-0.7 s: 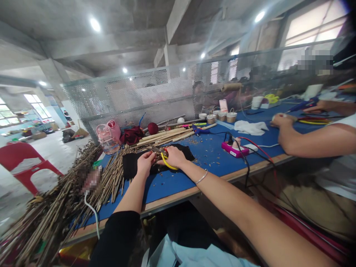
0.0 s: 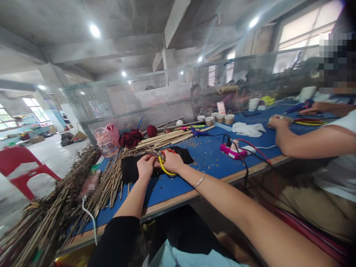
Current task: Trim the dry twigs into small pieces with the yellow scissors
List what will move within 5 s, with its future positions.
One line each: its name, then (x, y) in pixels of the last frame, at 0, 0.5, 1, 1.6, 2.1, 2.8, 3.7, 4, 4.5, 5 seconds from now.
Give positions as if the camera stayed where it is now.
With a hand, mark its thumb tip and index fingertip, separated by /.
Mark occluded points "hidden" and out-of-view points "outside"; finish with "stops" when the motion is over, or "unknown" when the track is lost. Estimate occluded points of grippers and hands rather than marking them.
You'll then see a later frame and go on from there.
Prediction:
yellow-handled scissors: (160, 158) (161, 160) (160, 161) (161, 161) (160, 161) (160, 160) (161, 160) (164, 155) (167, 151) (170, 153)
right hand: (156, 165)/(164, 156) (157, 165)/(165, 154) (157, 166)/(166, 157) (156, 165)/(165, 159) (156, 168)/(164, 157) (156, 165)/(164, 158) (156, 166)/(165, 158) (159, 159)/(168, 154) (164, 156)/(169, 151) (167, 159)/(169, 152)

